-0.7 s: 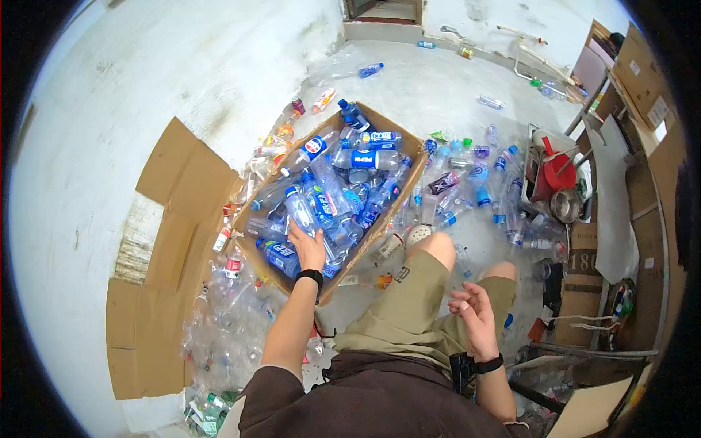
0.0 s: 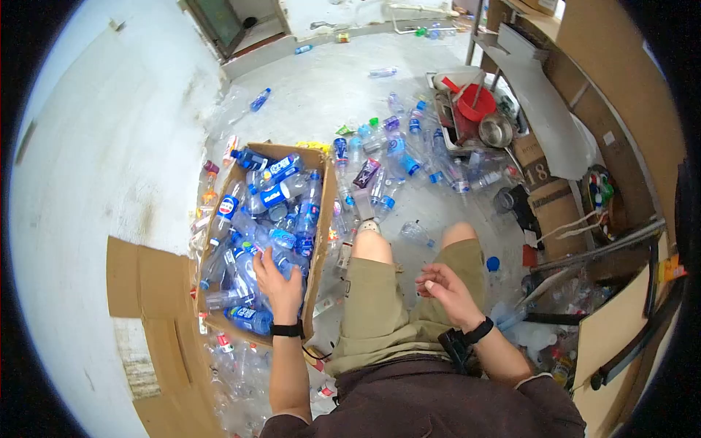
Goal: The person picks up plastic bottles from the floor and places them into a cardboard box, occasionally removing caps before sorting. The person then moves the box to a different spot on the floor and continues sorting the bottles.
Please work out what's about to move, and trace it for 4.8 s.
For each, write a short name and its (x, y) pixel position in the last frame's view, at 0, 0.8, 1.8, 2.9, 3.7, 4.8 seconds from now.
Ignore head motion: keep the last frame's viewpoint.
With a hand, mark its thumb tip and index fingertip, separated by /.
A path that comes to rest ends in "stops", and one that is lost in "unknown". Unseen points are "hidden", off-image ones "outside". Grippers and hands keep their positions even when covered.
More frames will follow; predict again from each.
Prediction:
clear bottle with pale blue and red label: (414, 233) hidden (439, 174) (427, 153) (276, 234) (285, 235)
clear bottle with white label and white cap: (489, 178) (489, 178) (489, 178) (490, 187) (455, 181) (232, 279)
left hand: (294, 268)/(268, 249) (445, 184)/(443, 177) (435, 158)/(433, 141) (429, 158)/(428, 146) (279, 268)/(268, 266) (256, 296)/(230, 295)
right hand: (429, 283)/(425, 269) (507, 210)/(504, 210) (450, 191)/(448, 176) (486, 186)/(484, 192) (464, 189)/(450, 183) (387, 279)/(378, 265)

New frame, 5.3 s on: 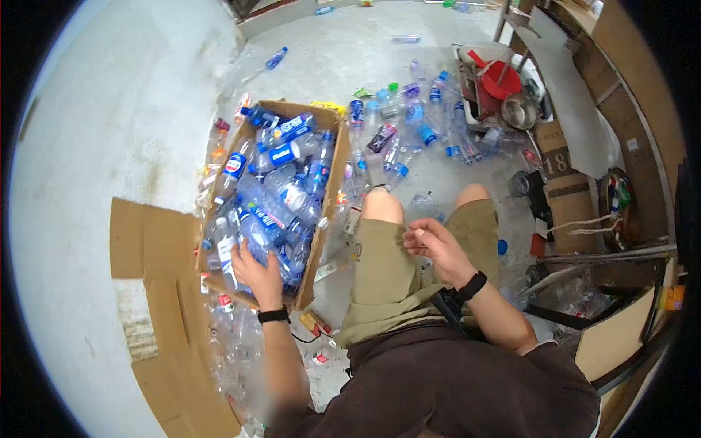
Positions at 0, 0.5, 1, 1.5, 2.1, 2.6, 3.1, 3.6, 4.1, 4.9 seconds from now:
slim clear bottle with pink label: (464, 145) (464, 145) (464, 145) (464, 145) (469, 150) (472, 153) (477, 115) (334, 179) (229, 186) (231, 183)
second slim clear bottle with pink label: (493, 141) (493, 141) (493, 141) (493, 141) (493, 141) (488, 155) (468, 129) (372, 218) (404, 253) (242, 211)
left hand: (268, 255)/(243, 240) (458, 147)/(457, 127) (456, 136)/(454, 126) (448, 132)/(446, 121) (444, 135)/(445, 122) (445, 134)/(441, 124) (437, 124)/(418, 104) (306, 203)/(287, 192) (223, 215)/(200, 219) (261, 229)/(236, 220)
right hand: (419, 231)/(412, 226) (496, 148)/(491, 148) (472, 158)/(484, 162) (481, 158)/(472, 164) (484, 156)/(475, 162) (485, 157)/(477, 164) (487, 143)/(491, 133) (421, 168)/(415, 164) (455, 200)/(444, 200) (438, 212)/(428, 209)

